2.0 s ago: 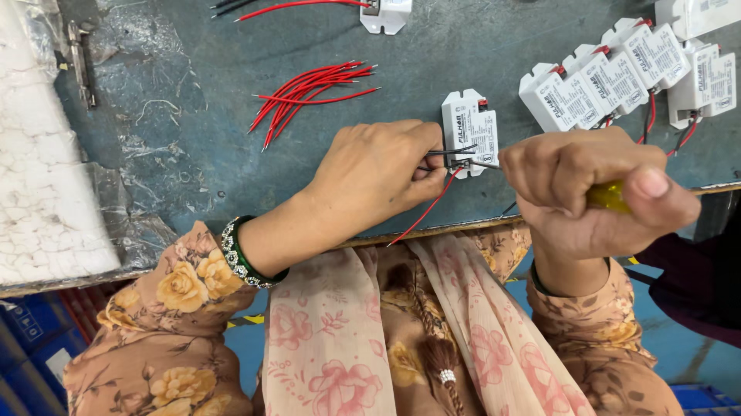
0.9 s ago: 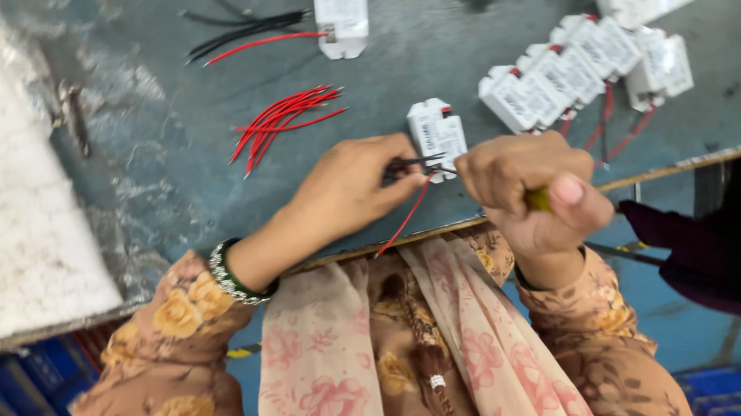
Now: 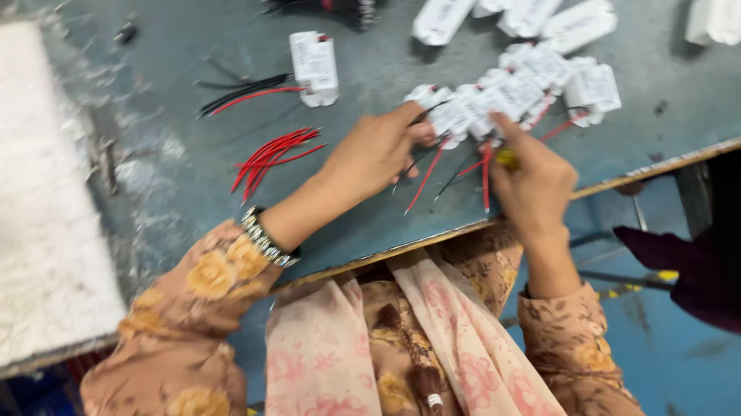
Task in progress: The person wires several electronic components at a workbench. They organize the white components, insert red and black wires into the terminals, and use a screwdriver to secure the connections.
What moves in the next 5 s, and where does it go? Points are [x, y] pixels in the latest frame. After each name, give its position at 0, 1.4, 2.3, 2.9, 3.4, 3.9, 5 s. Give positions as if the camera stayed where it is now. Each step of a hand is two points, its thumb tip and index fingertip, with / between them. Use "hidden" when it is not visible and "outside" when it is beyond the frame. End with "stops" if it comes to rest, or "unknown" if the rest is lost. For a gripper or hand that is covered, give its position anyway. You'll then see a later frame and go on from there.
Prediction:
yellow-handled screwdriver: [506, 159] [535, 122] [473, 164] [444, 169] [447, 175] [625, 177] [553, 114]
white wired driver module: [431, 104] [449, 94] stops
white wired driver module: [314, 68] [381, 139] [371, 138] [371, 138] [371, 138] [371, 138] [412, 122]
short black wire: [408, 168] [430, 140] stops
short black wire: hidden [349, 133] [361, 165] [363, 167] [361, 170] [329, 160] hidden
short black wire: hidden [352, 125] [366, 153] [372, 159] [371, 165] [270, 59] hidden
left hand: [419, 132]/[426, 129] [354, 138]/[366, 117] [365, 167]/[351, 163] [370, 172]/[355, 167] [373, 175]/[360, 170] [278, 75]/[264, 57] [392, 198]/[396, 121]
right hand: [489, 151]/[499, 111] [607, 111]/[541, 142] [505, 158]/[476, 185] [463, 164]/[459, 187] [472, 172]/[472, 191] [676, 211]/[670, 227] [525, 126]/[531, 83]

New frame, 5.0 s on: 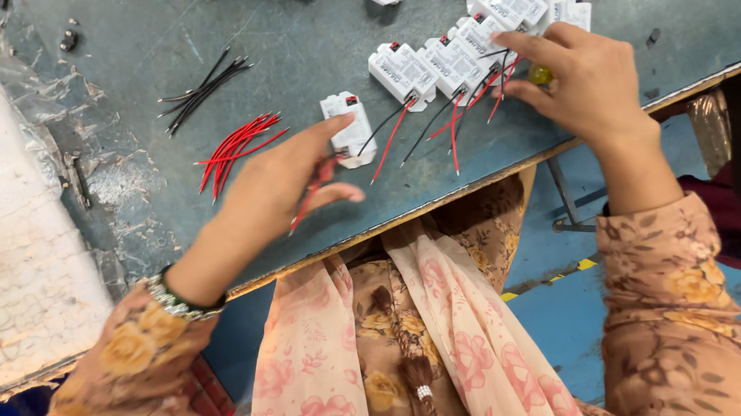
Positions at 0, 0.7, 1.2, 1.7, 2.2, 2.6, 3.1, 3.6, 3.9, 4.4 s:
yellow-handled screwdriver: [541, 74] [510, 109] [497, 132] [479, 126] [481, 99] [480, 107] [467, 88] [530, 53] [625, 84] [617, 82]
white wired driver module: [403, 75] [403, 75] [401, 68] [399, 88] [405, 77] [401, 75] [403, 71] [404, 72] [380, 86] [341, 110]
white wired driver module: [348, 128] [368, 104] [369, 75] hidden hidden hidden hidden hidden hidden hidden
white wired driver module: [454, 67] [454, 67] [444, 71] [448, 73] [452, 67] [448, 67] [445, 60] [444, 68] [420, 77] [374, 70]
white wired driver module: [483, 44] [481, 43] [479, 79] [491, 92] hidden hidden hidden hidden hidden hidden
white wired driver module: [512, 10] [507, 10] [513, 50] hidden hidden hidden hidden hidden hidden hidden
white wired driver module: [567, 16] [567, 16] [552, 90] [478, 182] [494, 168] [490, 170] [480, 168] [461, 182] [446, 189] [415, 134]
left hand: [360, 203]/[351, 119] [406, 156]/[412, 80] [435, 122]/[430, 106] [433, 146]/[437, 121] [441, 152]/[431, 119] [427, 156]/[431, 121] [448, 139]/[451, 98] [458, 126]/[453, 118] [454, 118]/[436, 116] [420, 1]/[403, 16]
right hand: [511, 92]/[508, 41] [490, 87]/[484, 79] [479, 115]/[475, 106] [445, 123]/[449, 116] [450, 113]/[451, 112] [450, 119]/[455, 116] [446, 110]/[431, 102] [479, 52]/[472, 43] [692, 1]/[641, 37] outside/[662, 25]

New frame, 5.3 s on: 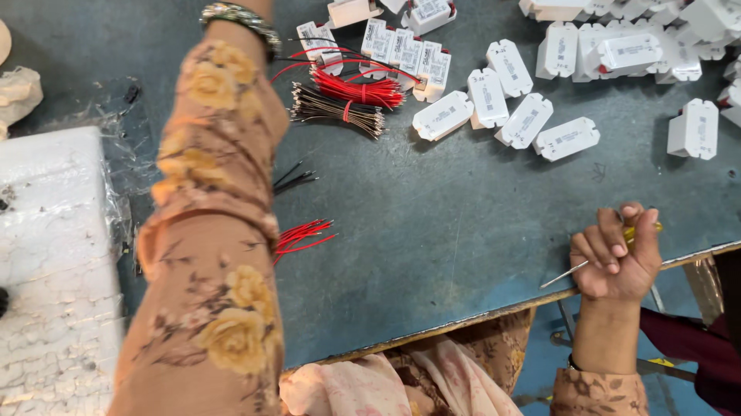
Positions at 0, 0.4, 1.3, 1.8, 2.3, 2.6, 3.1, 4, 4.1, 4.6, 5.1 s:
yellow-handled screwdriver: [604, 253] [604, 262] [565, 226] [565, 233] [590, 228] [595, 168] [597, 188] [595, 209] [615, 216] [546, 240] [528, 237]
white driver module: [443, 116] [443, 116] [446, 92] [448, 82] [416, 147] [368, 199] [420, 201] stops
white driver module: [487, 97] [487, 97] [487, 97] [473, 142] [457, 193] [412, 248] [448, 234] stops
white driver module: [509, 67] [509, 67] [509, 67] [509, 67] [484, 151] [496, 164] stops
white driver module: [524, 120] [524, 120] [524, 120] [507, 136] [495, 211] [515, 210] [515, 210] [515, 210] [515, 210] [506, 215] [503, 220]
white driver module: [567, 138] [567, 138] [567, 138] [567, 138] [567, 138] [567, 138] [563, 187] [553, 188] stops
left hand: [332, 19]/[333, 3] [307, 79]/[323, 53] [460, 117]/[456, 88] [529, 98]/[517, 63] [475, 177]/[488, 145] [429, 234]/[437, 196] [410, 291]/[419, 264] [396, 290]/[409, 263] [394, 291]/[407, 264] [395, 287]/[407, 262] [395, 292]/[404, 268]
right hand: [657, 212]/[629, 227] [681, 231]/[631, 249] [585, 181]/[564, 177] [581, 186]/[561, 181] [581, 182]/[574, 175] [562, 172]/[568, 141] [574, 189]/[571, 182] [558, 207]/[572, 188] [566, 207]/[580, 195] [521, 227]/[526, 221] [493, 247]/[510, 212]

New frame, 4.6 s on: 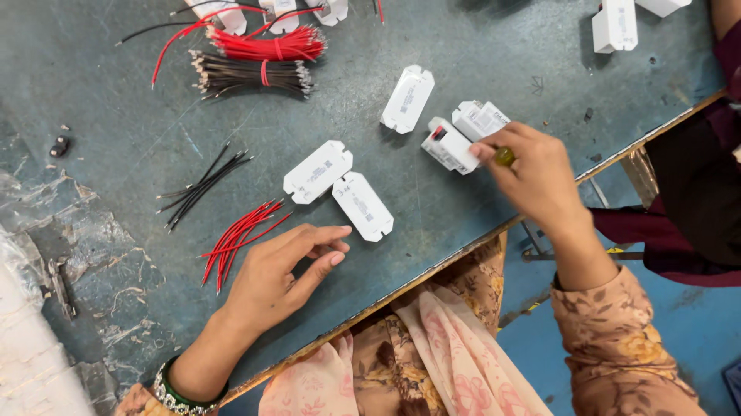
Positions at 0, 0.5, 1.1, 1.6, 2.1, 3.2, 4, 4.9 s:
yellow-handled screwdriver: [504, 156] [482, 160] [471, 166] [520, 212] [558, 166] [512, 188] [620, 195] [580, 167]
white driver module: [362, 206] [362, 206] [362, 206] [362, 206] [362, 206] [362, 206] [346, 207] [350, 238]
white driver module: [452, 146] [449, 153] [446, 192] [474, 191] [454, 147] [461, 180] [420, 204] [420, 204]
white driver module: [480, 121] [480, 121] [480, 121] [480, 121] [480, 121] [482, 156] [448, 153] [448, 153]
left hand: [339, 257]/[347, 226] [342, 262]/[346, 232] [346, 267]/[350, 237] [334, 261]/[341, 231] [341, 263]/[346, 234] [344, 254]/[350, 228] [330, 217]/[340, 154] [343, 253]/[339, 192]
right hand: [475, 146]/[480, 136] [445, 179]/[460, 132] [461, 189]/[439, 173] [483, 218]/[497, 173] [502, 153]/[512, 126] [458, 200]/[497, 135] [680, 210]/[622, 216] [656, 143]/[581, 178]

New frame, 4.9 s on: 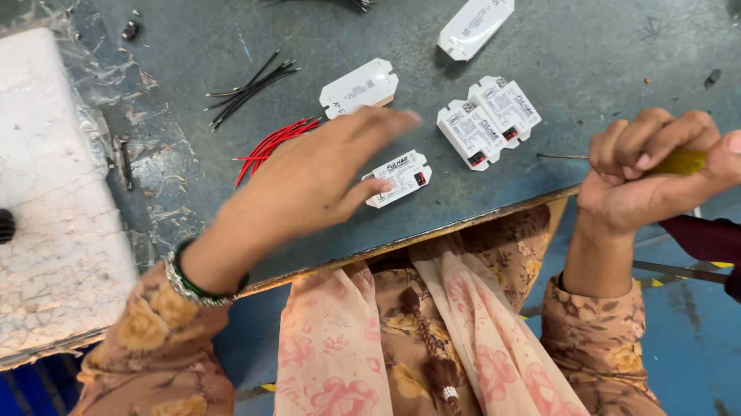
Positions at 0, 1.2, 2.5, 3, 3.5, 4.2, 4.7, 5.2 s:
yellow-handled screwdriver: [648, 161] [626, 162] [621, 153] [625, 159] [615, 149] [603, 148] [516, 156] [563, 180]
white driver module: [358, 89] [374, 77] [439, 172] [440, 163] [440, 163] [440, 163] [443, 195] [462, 175]
white driver module: [396, 178] [467, 148] [467, 148] [467, 148] [467, 148] [467, 148] [469, 174] [470, 135]
white driver module: [476, 25] [476, 25] [476, 25] [498, 8] [369, 179] [394, 204] [394, 217] [434, 211]
white driver module: [470, 134] [470, 134] [470, 134] [470, 134] [470, 134] [470, 134] [498, 146] [481, 95]
white driver module: [505, 109] [505, 109] [505, 109] [505, 109] [505, 109] [505, 109] [518, 119] [495, 51]
left hand: [386, 190]/[398, 127] [377, 113]/[381, 52] [416, 188]/[434, 161] [523, 16]/outside [379, 175]/[382, 154] [387, 234]/[404, 199] [378, 243]/[405, 214] [446, 236]/[456, 163]
right hand: outside/[646, 174] [723, 147]/[627, 168] [715, 130]/[621, 162] [710, 145]/[621, 169] [702, 132]/[614, 163] [569, 127]/[575, 128] [474, 165]/[505, 111] [486, 179]/[509, 136]

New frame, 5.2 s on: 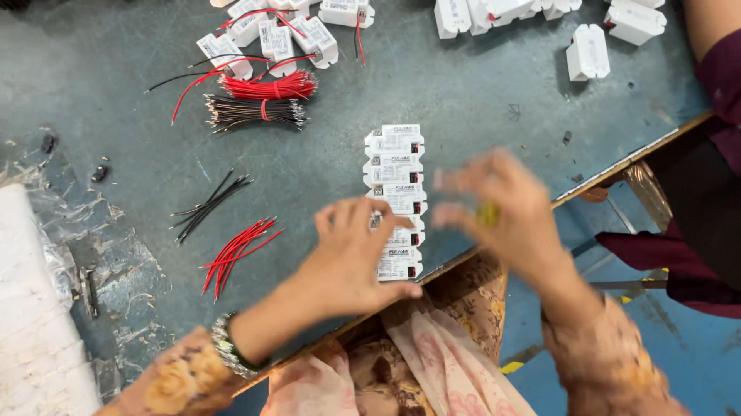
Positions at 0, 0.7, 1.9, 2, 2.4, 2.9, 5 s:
yellow-handled screwdriver: [487, 215] [476, 229] hidden hidden [556, 168] [535, 137] hidden
white driver module: [399, 232] [411, 195] [431, 192] stops
white driver module: [397, 201] [386, 177] [396, 197] stops
white driver module: [396, 265] [435, 211] [454, 192] stops
white driver module: [394, 172] [361, 166] [368, 206] stops
white driver module: [395, 141] [341, 146] [340, 223] stops
white driver module: hidden hidden hidden hidden [505, 157] [494, 152] [338, 221]
white driver module: [588, 52] [588, 52] [588, 52] [588, 52] [588, 52] [588, 52] [572, 81]
left hand: [414, 284]/[403, 221] [359, 161]/[348, 113] [443, 357]/[453, 337] [441, 354]/[451, 334] [432, 348]/[446, 330] [434, 347]/[448, 333] [442, 343]/[453, 327]
right hand: [430, 228]/[436, 192] [465, 222]/[445, 206] unknown

